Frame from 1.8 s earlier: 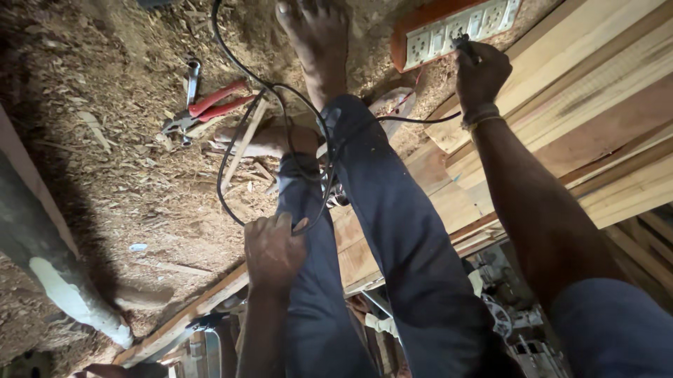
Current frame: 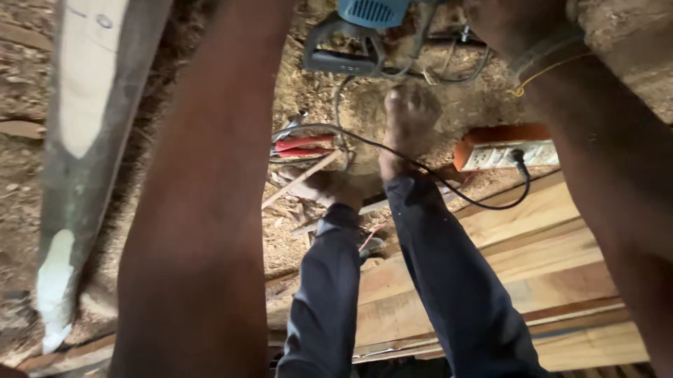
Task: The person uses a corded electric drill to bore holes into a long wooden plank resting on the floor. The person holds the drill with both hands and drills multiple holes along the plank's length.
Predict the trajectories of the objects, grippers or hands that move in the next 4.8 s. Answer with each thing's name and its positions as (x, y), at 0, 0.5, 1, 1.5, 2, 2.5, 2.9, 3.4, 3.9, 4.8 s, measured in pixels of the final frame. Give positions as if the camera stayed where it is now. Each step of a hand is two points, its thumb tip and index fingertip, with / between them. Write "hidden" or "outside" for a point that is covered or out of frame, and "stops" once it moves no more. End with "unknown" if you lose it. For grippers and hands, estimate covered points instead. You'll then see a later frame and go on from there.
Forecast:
blue electric drill: (370, 15) (432, 164) (369, 237) (310, 273) (205, 301) (7, 268) outside (4, 144) outside (0, 154)
left hand: (320, 14)/(324, 8) (337, 150)/(336, 158) (288, 246)/(287, 249) (226, 299)/(229, 300) (76, 325)/(58, 326) outside outside outside outside outside

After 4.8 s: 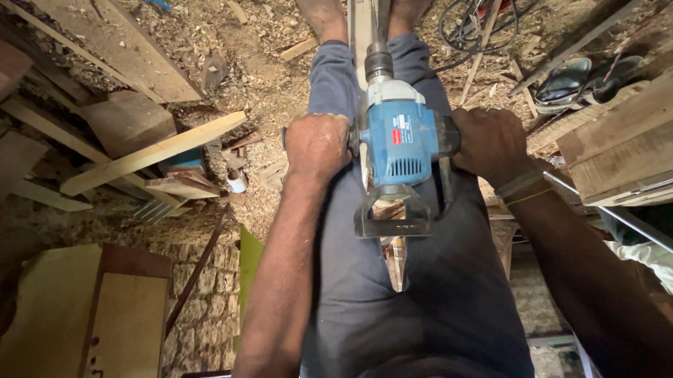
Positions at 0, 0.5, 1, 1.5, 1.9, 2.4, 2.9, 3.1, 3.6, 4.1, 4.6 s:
right hand: (454, 149)/(459, 125) (459, 149)/(462, 122) (448, 135)/(462, 125) (445, 143)/(460, 125) (452, 140)/(462, 121) (455, 140)/(463, 122) stops

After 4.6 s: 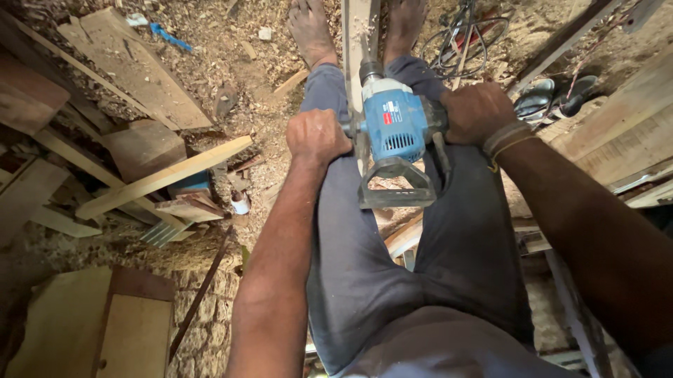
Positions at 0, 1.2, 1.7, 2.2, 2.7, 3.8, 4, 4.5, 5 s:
blue electric drill: (394, 121) (394, 119) (392, 121) (393, 119) (393, 119) (394, 116) (393, 104) (397, 128) (480, 138)
left hand: (338, 134)/(328, 131) (338, 135)/(328, 132) (341, 129)/(329, 127) (341, 132)/(329, 128) (341, 131)/(330, 127) (340, 129)/(332, 126) (339, 130)/(332, 127) (342, 130)/(334, 131) (386, 87)/(373, 39)
right hand: (445, 126)/(451, 108) (445, 125)/(455, 108) (449, 128)/(454, 110) (448, 122)/(453, 106) (449, 123)/(454, 105) (446, 110)/(449, 91) (450, 107)/(451, 88) (453, 128)/(449, 102) (517, 172)/(527, 152)

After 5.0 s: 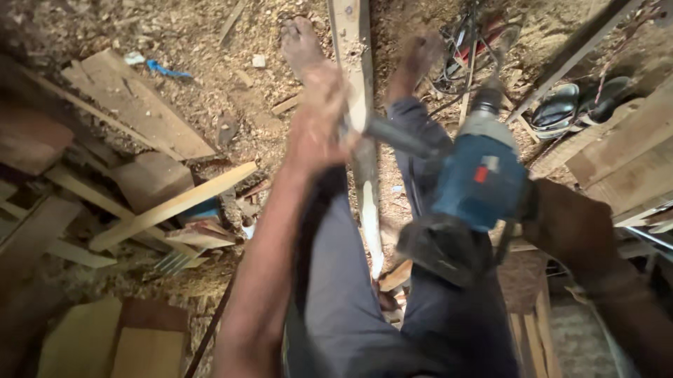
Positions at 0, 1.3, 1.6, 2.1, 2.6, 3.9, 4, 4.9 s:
blue electric drill: (478, 178) (505, 187) (511, 198) (504, 207) (508, 202) (506, 202) (506, 198) (497, 196)
thin brown rod: hidden hidden (347, 82) (311, 126) (309, 114) (332, 116) (330, 113) (445, 14)
right hand: (522, 218)/(531, 195) (507, 237)/(514, 223) (511, 247)/(517, 234) (516, 249)/(523, 237) (518, 245)/(520, 234) (516, 252)/(527, 233) (519, 252)/(524, 230) (516, 248)/(520, 219)

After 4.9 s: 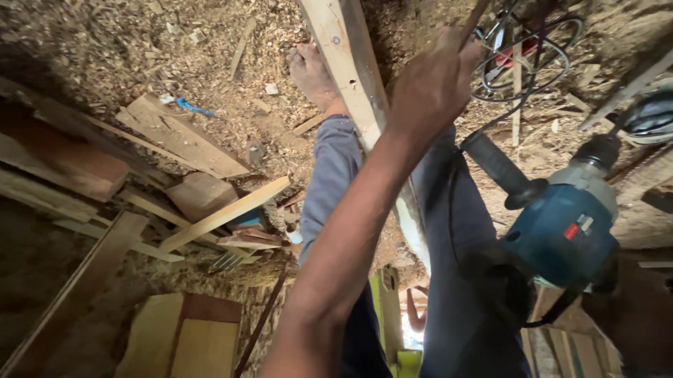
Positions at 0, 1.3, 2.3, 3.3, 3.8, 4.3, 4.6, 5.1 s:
blue electric drill: (560, 228) (385, 233) (389, 224) (392, 210) (392, 198) stops
left hand: (473, 61)/(461, 41) (335, 225)/(328, 224) (334, 236)/(330, 225) (334, 209)/(332, 208) (336, 211)/(330, 207) stops
right hand: (581, 296)/(591, 259) (460, 241)/(445, 203) (453, 229)/(443, 198) (445, 218)/(454, 193) (445, 209)/(457, 188) (439, 218)/(457, 191) stops

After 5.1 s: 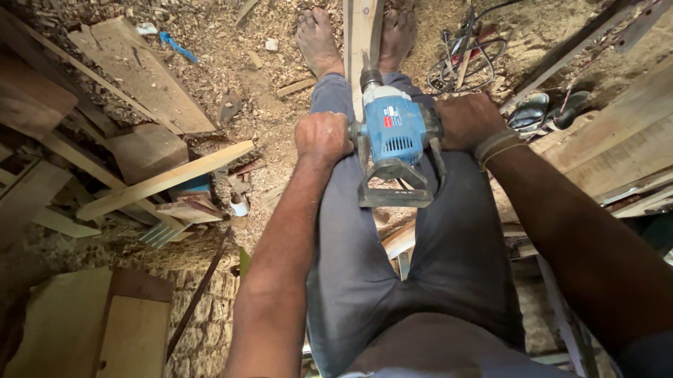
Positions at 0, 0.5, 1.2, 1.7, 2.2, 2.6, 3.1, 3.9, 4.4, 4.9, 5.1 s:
right hand: (434, 137)/(445, 118) (437, 137)/(445, 116) (431, 139)/(446, 116) (438, 136)/(446, 116) (434, 137)/(446, 115) (438, 134)/(445, 115) (432, 138)/(446, 115) (434, 136)/(447, 114) (436, 134)/(447, 113) (441, 129)/(446, 111) (441, 125)/(446, 108)

